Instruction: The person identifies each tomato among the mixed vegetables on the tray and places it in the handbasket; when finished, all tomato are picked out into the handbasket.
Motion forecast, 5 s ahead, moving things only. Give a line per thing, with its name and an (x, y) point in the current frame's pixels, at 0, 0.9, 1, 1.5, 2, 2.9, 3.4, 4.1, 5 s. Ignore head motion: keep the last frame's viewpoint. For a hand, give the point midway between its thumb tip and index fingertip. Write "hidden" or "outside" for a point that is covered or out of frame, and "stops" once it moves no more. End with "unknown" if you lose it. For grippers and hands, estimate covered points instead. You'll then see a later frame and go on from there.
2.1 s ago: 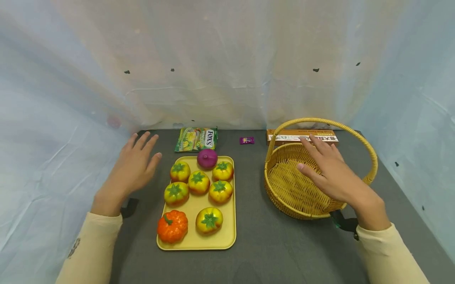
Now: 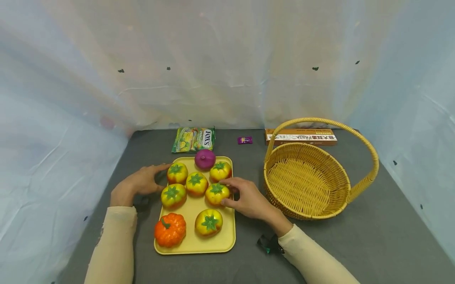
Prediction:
yellow-red tomato with green top: (218, 194) (261, 188) (279, 187) (305, 192) (282, 180) (284, 190) stops
yellow-red tomato with green top: (209, 222) (209, 222) (209, 222) (209, 222) (209, 222) (209, 222) (209, 222) (208, 223) (294, 201)
right hand: (217, 193) (260, 189) (278, 189) (305, 192) (282, 180) (266, 194) (228, 213) (205, 222) (293, 200)

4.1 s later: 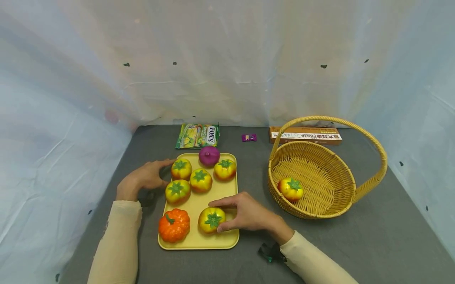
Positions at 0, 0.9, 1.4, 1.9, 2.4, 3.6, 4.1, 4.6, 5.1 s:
yellow-red tomato with green top: (212, 220) (299, 200) (315, 198) (296, 193) stops
yellow-red tomato with green top: (225, 169) (225, 169) (225, 169) (225, 169) (225, 169) (225, 169) (223, 171) (227, 176) (301, 187)
right hand: (209, 219) (298, 199) (313, 196) (294, 193) (294, 186) (219, 164) (222, 168) (227, 174) (302, 187)

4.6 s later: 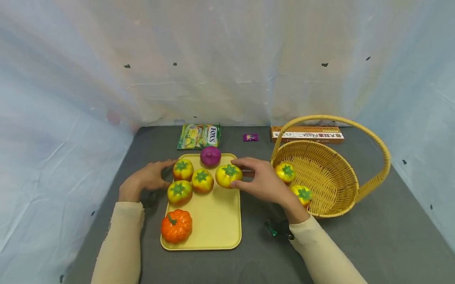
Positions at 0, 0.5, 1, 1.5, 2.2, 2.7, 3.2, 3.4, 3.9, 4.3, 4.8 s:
yellow-red tomato with green top: (229, 176) (303, 187) (326, 200) (305, 197) stops
yellow-red tomato with green top: (203, 181) (203, 181) (203, 181) (203, 181) (203, 181) (203, 181) (203, 181) (203, 181) (202, 181) (209, 180) (261, 187)
right hand: (229, 174) (304, 187) (325, 198) (305, 196) (305, 193) (276, 185) (216, 182) (206, 180) (198, 182) (207, 180) (261, 187)

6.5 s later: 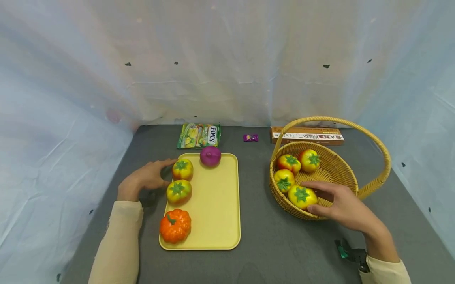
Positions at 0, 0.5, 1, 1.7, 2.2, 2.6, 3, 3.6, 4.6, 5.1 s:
yellow-red tomato with green top: (179, 192) (179, 192) (179, 192) (179, 192) (178, 193) (178, 195) (178, 197) (224, 198) (329, 201) (315, 200)
right hand: (301, 197) (302, 194) (287, 185) (201, 189) (181, 190) (177, 193) (176, 195) (224, 196) (327, 199) (314, 196)

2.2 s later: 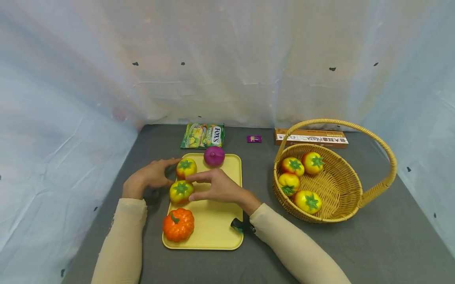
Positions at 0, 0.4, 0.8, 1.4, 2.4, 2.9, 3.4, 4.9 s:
yellow-red tomato with green top: (181, 192) (181, 194) (182, 196) (227, 199) (333, 203) (319, 202) (312, 200) (315, 198)
right hand: (185, 189) (181, 192) (180, 194) (228, 196) (331, 202) (318, 199) (311, 198) (243, 171)

